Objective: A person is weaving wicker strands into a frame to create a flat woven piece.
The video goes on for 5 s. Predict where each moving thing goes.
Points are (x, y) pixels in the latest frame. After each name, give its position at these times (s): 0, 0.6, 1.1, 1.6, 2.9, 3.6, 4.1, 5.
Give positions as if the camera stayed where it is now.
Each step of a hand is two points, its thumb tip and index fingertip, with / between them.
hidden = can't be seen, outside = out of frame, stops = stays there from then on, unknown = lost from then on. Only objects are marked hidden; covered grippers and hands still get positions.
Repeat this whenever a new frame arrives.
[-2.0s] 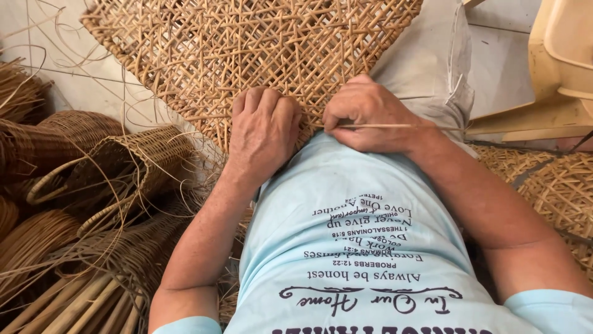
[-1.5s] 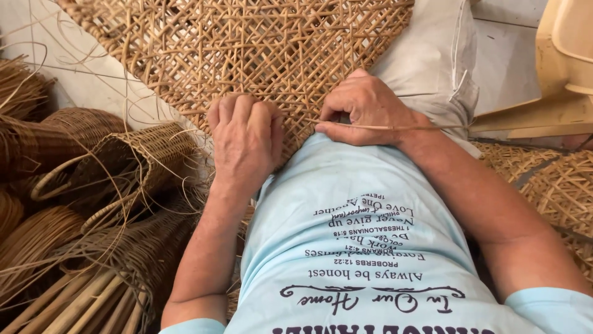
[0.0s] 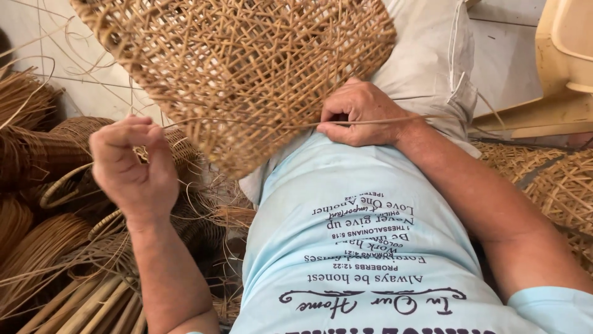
flat woven wicker panel: (243, 60) (234, 63) (261, 64) (264, 63) (267, 56) (256, 50) (222, 45) (263, 28)
long thin wicker strand: (310, 124) (288, 125) (278, 131) (242, 132) (309, 126) (288, 121) (238, 120) (170, 97)
left hand: (159, 126)/(148, 137) (172, 109)/(170, 100) (105, 136)/(117, 139) (54, 157)/(67, 141) (162, 95)/(173, 84) (232, 134)/(183, 104) (189, 118)/(157, 98) (217, 108)/(199, 78)
right hand: (320, 127)/(330, 128) (298, 124)/(283, 99) (325, 132)/(306, 106) (325, 132)/(306, 106) (328, 130)/(306, 101) (329, 117)/(308, 97) (389, 171)/(359, 141) (392, 19)/outside

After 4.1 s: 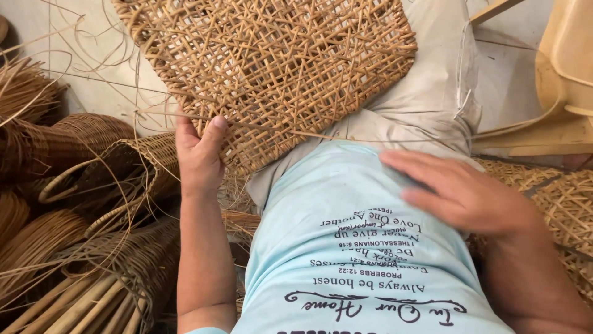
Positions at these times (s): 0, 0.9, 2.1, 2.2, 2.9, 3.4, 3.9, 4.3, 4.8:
flat woven wicker panel: (264, 58) (308, 49) (292, 53) (293, 51) (304, 47) (305, 49) (312, 56) stops
long thin wicker strand: (264, 128) (209, 97) (223, 116) (227, 110) (199, 83) (164, 98) (140, 83) (453, 157) (456, 174)
left hand: (221, 118)/(193, 95) (251, 114)/(238, 84) (249, 123)/(240, 106) (248, 119)/(237, 93) (242, 110)/(167, 63) (129, 91)/(140, 90) (39, 67)/(32, 76) (308, 96)/(300, 98) (301, 109)/(298, 103)
right hand: (407, 199)/(380, 166) (426, 60)/(455, 14) (411, 40)/outside (411, 36)/outside (341, 84)/(329, 57) (279, 111)/(251, 94) (309, 106)/(284, 112) (310, 112)/(299, 74) (325, 120)/(324, 104)

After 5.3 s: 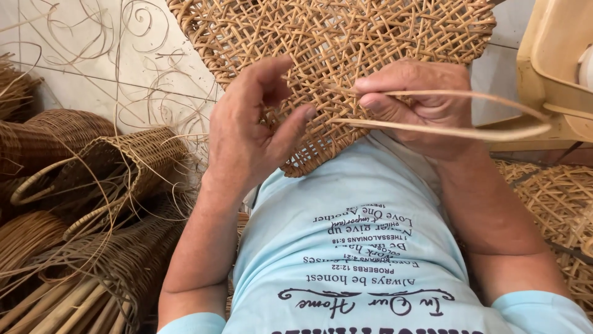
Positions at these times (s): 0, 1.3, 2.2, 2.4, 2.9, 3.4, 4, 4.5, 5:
long thin wicker strand: (542, 125) (505, 200) (448, 169) (454, 183) (452, 234) (427, 236) (496, 211) (503, 189) (545, 112)
left hand: (312, 110)/(293, 73) (337, 180)/(355, 163) (353, 208)/(376, 188) (353, 208)/(374, 187) (326, 161)/(329, 134) (318, 137)/(325, 125) (330, 131)/(322, 106) (333, 127)/(329, 114) (350, 163)/(350, 126)
right hand: (360, 98)/(358, 84) (375, 121)/(368, 110) (348, 113)/(348, 124) (344, 133)/(341, 130) (345, 153)/(342, 144) (337, 150)/(335, 143) (358, 141)/(352, 130) (358, 129)/(352, 118) (386, 90)/(382, 87)

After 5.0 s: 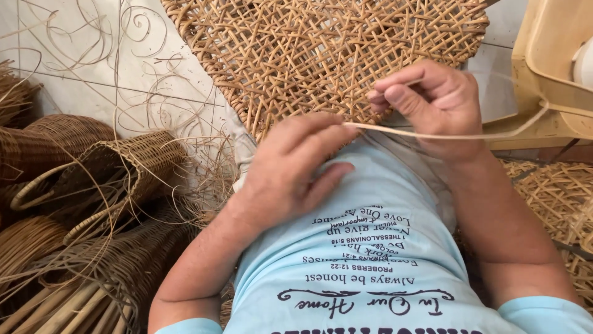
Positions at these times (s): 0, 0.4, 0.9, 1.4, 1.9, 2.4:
long thin wicker strand: (542, 109) (464, 144) (446, 128) (436, 109) (456, 173) (403, 231)
left hand: (349, 163)/(348, 126) (361, 194)/(380, 171) (362, 201)/(383, 178) (365, 204)/(390, 186) (363, 205)/(388, 184) (324, 167)/(330, 148)
right hand: (384, 90)/(380, 87) (355, 100)/(349, 103) (338, 99)/(344, 110) (333, 91)/(338, 102) (344, 135)/(339, 135) (334, 158)/(334, 153)

